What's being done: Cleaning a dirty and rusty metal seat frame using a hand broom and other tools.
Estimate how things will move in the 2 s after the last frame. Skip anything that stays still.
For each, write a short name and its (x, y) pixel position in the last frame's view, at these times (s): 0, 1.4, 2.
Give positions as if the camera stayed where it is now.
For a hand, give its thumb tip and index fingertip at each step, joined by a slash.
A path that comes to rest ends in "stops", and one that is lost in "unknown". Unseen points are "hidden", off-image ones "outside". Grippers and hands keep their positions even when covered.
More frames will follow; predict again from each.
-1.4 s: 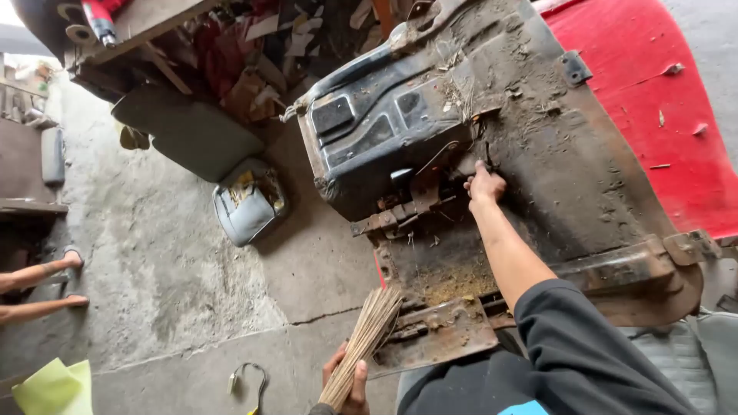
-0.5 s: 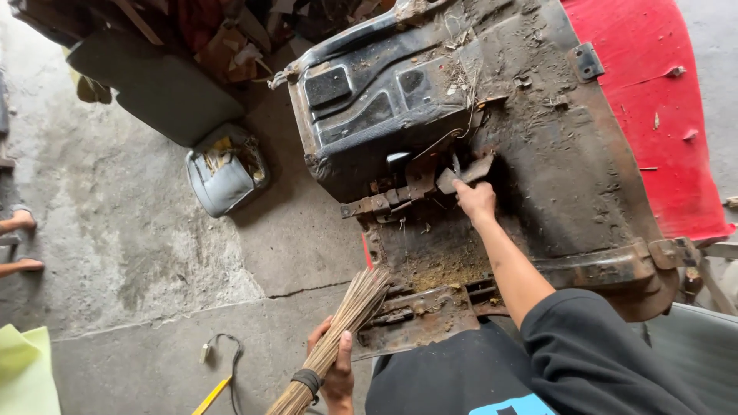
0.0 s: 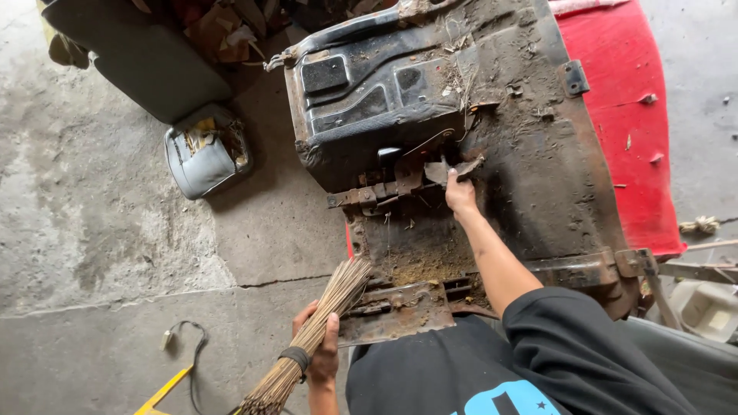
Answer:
stick hand broom: (311, 338) (346, 324) (356, 322)
dirty scrap of seat cover: (453, 171) (460, 215) (489, 132)
left hand: (332, 316)/(317, 305) (366, 301)/(349, 287) (376, 297)/(360, 281)
right hand: (453, 168)/(459, 182) (456, 213)/(452, 218) (489, 125)/(493, 136)

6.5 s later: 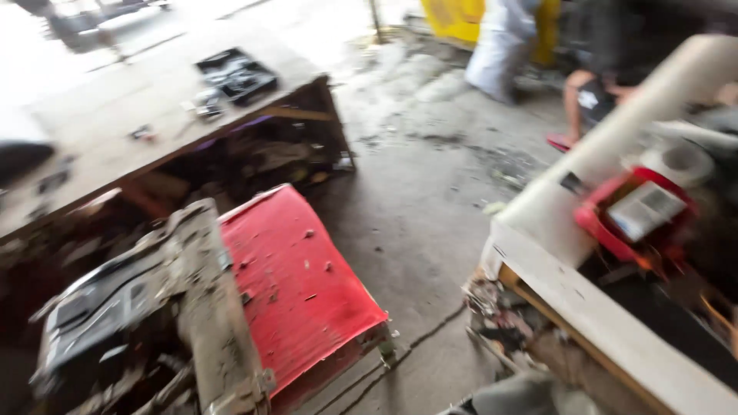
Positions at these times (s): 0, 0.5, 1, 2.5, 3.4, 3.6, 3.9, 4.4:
yellow-handled scissors: hidden hidden (503, 364) outside outside outside outside (125, 389)
dirty scrap of seat cover: hidden hidden hidden (122, 376) (157, 345) (155, 346) (174, 345) (173, 357)

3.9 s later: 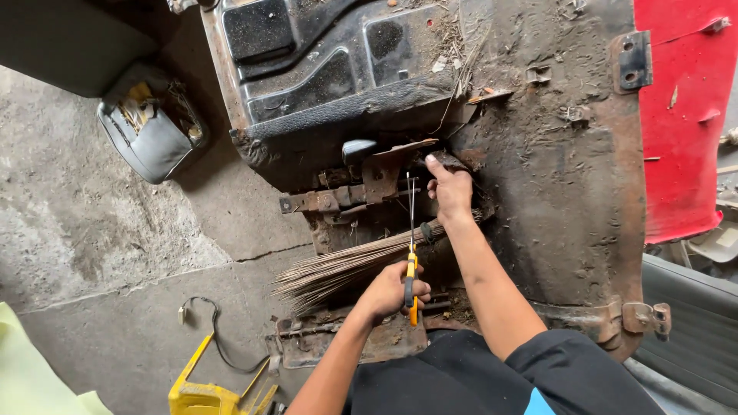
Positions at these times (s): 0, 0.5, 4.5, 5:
yellow-handled scissors: (412, 256) (401, 214) outside hidden
dirty scrap of seat cover: (447, 164) (445, 180) hidden hidden
left hand: (429, 290)/(423, 274) (414, 245)/(409, 240) outside unknown
right hand: (430, 159)/(432, 171) (425, 177)/(428, 184) (184, 168)/(180, 170) (138, 154)/(145, 161)

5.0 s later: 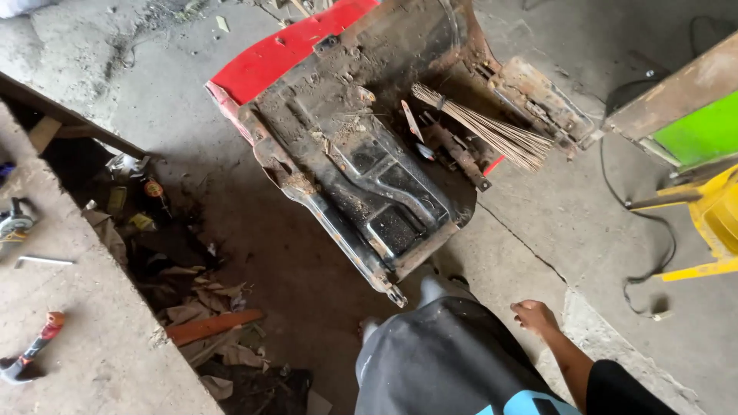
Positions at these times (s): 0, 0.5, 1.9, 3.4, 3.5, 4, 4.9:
stick hand broom: (480, 124) (480, 124) (413, 268) (329, 240) (310, 227) (325, 191) (322, 201)
right hand: (513, 304)/(515, 306) (528, 234)/(533, 234) (439, 240)/(418, 224) (415, 233)/(405, 206) (436, 242)/(431, 219) (467, 294)/(467, 285) (479, 383)/(476, 378)

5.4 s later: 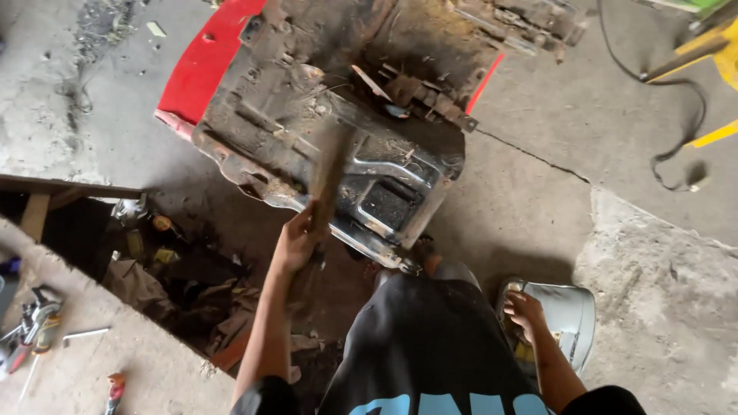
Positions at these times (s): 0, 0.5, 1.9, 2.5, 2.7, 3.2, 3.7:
stick hand broom: (319, 210) (329, 197) (387, 209) (351, 260) (310, 255) (314, 194) (275, 111)
left hand: (326, 228)/(318, 213) (330, 211)/(317, 180) (393, 244)/(382, 200) (369, 279)/(344, 228) (326, 250)/(311, 232) (320, 188)/(307, 175) (296, 112)/(278, 102)
right hand: (508, 291)/(508, 289) (520, 300)/(521, 301) (492, 237)/(480, 242) (370, 237)/(350, 212) (351, 230)/(352, 227) (444, 242)/(446, 241) (450, 233)/(454, 231)

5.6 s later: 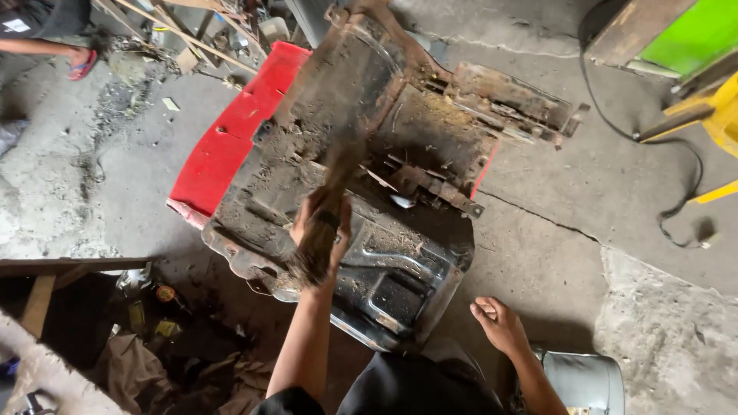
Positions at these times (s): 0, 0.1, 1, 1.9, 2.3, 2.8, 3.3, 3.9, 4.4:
stick hand broom: (327, 210) (338, 214) (388, 359) (461, 385) (467, 409) outside outside outside outside
left hand: (331, 207)/(326, 203) (355, 213)/(340, 207) (398, 359)/(390, 339) (464, 383)/(463, 372) (470, 413)/(461, 392) outside outside (397, 410)/(380, 405) outside/(496, 404)
right hand: (473, 305)/(475, 302) (475, 309)/(478, 306) (514, 392)/(517, 394) outside/(578, 414) outside outside outside outside (554, 409)/(552, 409)

